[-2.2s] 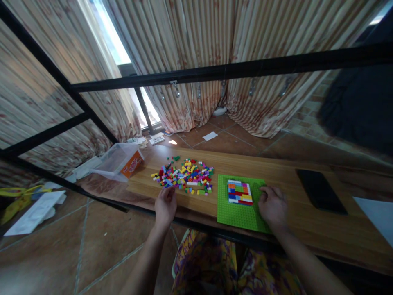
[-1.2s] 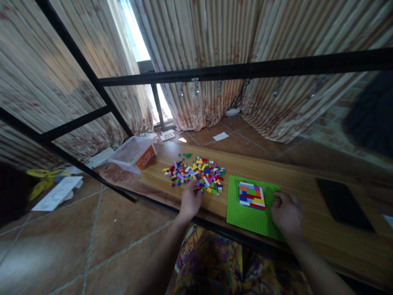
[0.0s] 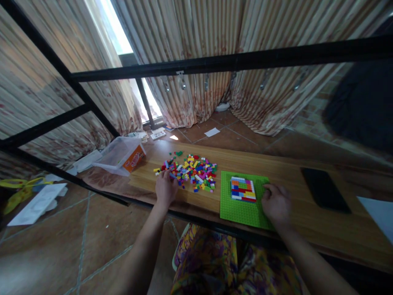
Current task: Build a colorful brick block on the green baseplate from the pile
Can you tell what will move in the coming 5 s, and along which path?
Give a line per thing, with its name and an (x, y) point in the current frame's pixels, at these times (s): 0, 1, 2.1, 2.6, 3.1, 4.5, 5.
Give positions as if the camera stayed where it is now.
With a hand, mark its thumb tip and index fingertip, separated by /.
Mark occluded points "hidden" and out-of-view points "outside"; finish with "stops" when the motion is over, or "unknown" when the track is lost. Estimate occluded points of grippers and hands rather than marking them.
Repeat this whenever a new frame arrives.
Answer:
long light blue brick: hidden hidden (173, 164) (213, 188) (228, 193) (225, 194) (235, 193)
left hand: (174, 179)/(172, 170) (174, 179)/(172, 170) (179, 176)/(174, 165) (217, 196)/(211, 177) (229, 199)/(227, 188) (226, 198)/(224, 198) (236, 198)/(234, 197)
right hand: (267, 192)/(262, 188) (267, 193)/(262, 187) (267, 192)/(262, 187) (267, 192)/(261, 187) (268, 191)/(261, 186) (268, 192)/(261, 186) (262, 185)/(258, 185)

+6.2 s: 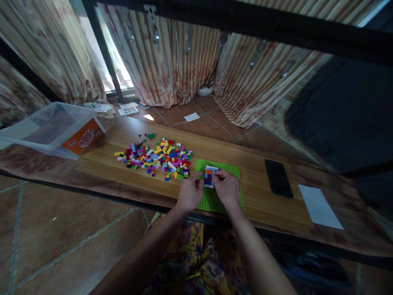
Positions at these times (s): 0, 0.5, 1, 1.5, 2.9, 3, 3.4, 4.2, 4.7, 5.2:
long light blue brick: hidden hidden hidden hidden (182, 181) (197, 193) (215, 194) (216, 175) stops
left hand: (202, 182)/(205, 175) (203, 182)/(208, 170) (202, 183)/(207, 170) (174, 178)/(176, 169) (182, 177)/(183, 169) (199, 189)/(200, 182) (213, 195)/(217, 186) (203, 183)/(210, 171) (203, 183)/(211, 172) (168, 167)/(173, 164)
right hand: (215, 175)/(213, 175) (214, 175)/(212, 176) (213, 175)/(210, 177) (224, 186)/(221, 186) (206, 202)/(201, 198) (205, 201)/(200, 197) (218, 199)/(215, 198) (218, 179)/(217, 178) stops

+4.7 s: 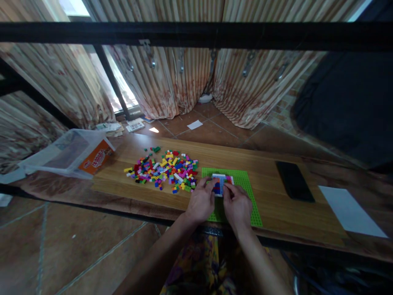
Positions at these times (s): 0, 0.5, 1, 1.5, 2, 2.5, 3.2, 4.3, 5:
long light blue brick: (223, 184) (225, 184) (225, 182) (233, 185) (245, 189) hidden hidden (240, 194) (230, 180)
long white brick: (178, 178) (178, 178) (182, 182) (187, 187) (220, 195) (225, 184) stops
left hand: (213, 193)/(220, 180) (176, 179)/(180, 175) (176, 178)/(179, 178) (186, 194)/(189, 194) (220, 201)/(221, 196) (218, 197)/(218, 188) (218, 197)/(220, 185) (207, 205)/(211, 190) (195, 203)/(199, 199)
right hand: (227, 187)/(224, 185) (228, 188)/(227, 185) (227, 186)/(226, 183) (235, 189)/(234, 184) (231, 192)/(229, 190) (229, 182)/(228, 182) (228, 183)/(223, 181) (242, 197)/(236, 192) (230, 183)/(232, 184)

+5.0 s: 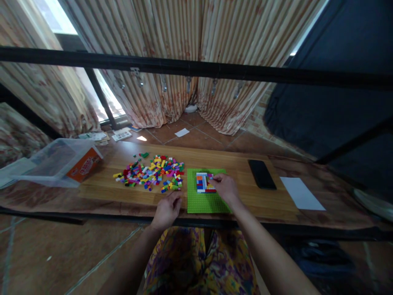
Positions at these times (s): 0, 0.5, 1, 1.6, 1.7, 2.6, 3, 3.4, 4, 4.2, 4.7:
right hand: (211, 180)/(212, 181) (211, 176)/(209, 178) (209, 180)/(208, 177) (207, 187)/(206, 179) (207, 189)/(205, 181) (212, 183)/(209, 180) (210, 185)/(207, 181) (210, 186)/(208, 183) (211, 181)/(207, 179) (209, 180)/(206, 179) (207, 180)/(205, 178)

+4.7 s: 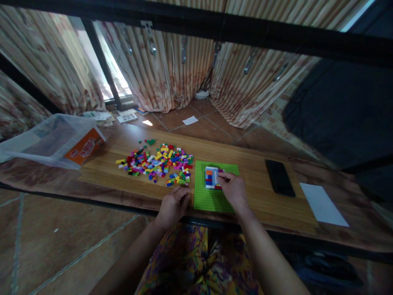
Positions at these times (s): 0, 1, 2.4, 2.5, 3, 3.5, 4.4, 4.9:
small lime green brick: hidden (185, 185) (185, 185) (186, 185) (207, 179) (211, 176) stops
left hand: (189, 196)/(193, 193) (173, 192)/(177, 187) (184, 184)/(185, 181) (184, 184)/(184, 181) (203, 182)/(208, 178) (207, 178)/(213, 176) (200, 183)/(212, 175) (200, 187)/(209, 174)
right hand: (218, 177)/(216, 175) (252, 191)/(247, 188) stops

